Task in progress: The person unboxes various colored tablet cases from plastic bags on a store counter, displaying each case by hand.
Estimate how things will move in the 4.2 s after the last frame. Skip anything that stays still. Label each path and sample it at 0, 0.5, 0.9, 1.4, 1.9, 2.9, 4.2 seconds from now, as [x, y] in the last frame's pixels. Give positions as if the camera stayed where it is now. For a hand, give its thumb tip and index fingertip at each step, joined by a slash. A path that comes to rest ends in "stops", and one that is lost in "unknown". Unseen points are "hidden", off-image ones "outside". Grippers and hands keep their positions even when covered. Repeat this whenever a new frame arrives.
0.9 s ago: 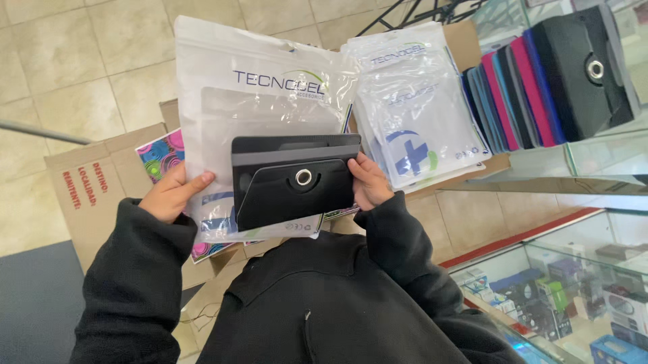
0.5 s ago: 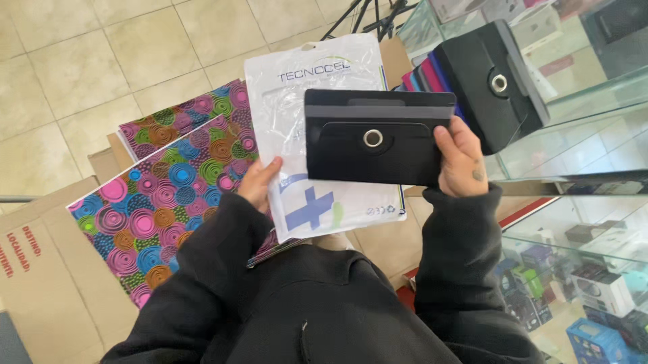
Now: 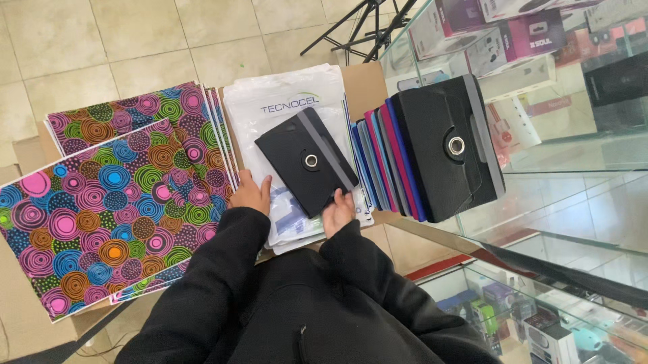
black tablet case with grey strap: [307, 162] [302, 168] [357, 166] [443, 142] stops
colorful circle-patterned plastic bag: [103, 217] [103, 217] [103, 217] [103, 217] [103, 217] [106, 208] [136, 187]
left hand: [268, 178]/[253, 180] [246, 169]/[231, 166] [296, 126]/[299, 110] [408, 95]/[399, 89] [275, 121]/[261, 97] [44, 201]/[54, 192] [168, 272]/[159, 248]
right hand: [340, 192]/[345, 190] [340, 199]/[341, 196] [406, 227]/[420, 202] [477, 197]/[484, 210] [393, 234]/[405, 250] [202, 246]/[205, 248] [160, 271]/[161, 249]

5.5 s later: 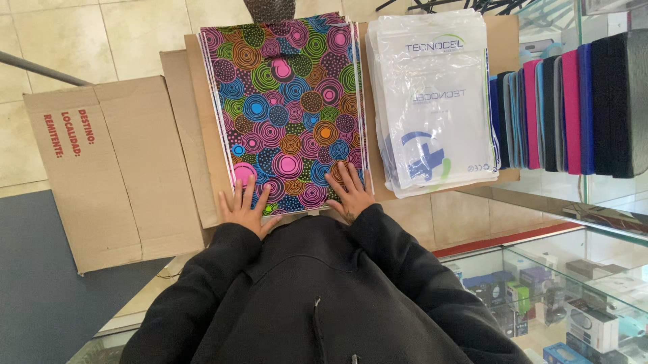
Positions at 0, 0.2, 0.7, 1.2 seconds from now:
left hand: [281, 217]/[272, 187] [272, 217]/[260, 182] [166, 207]/[232, 98] [258, 304]/[288, 303]
right hand: [324, 201]/[324, 175] [337, 190]/[336, 180] [419, 143]/[354, 98] [535, 229]/[499, 228]

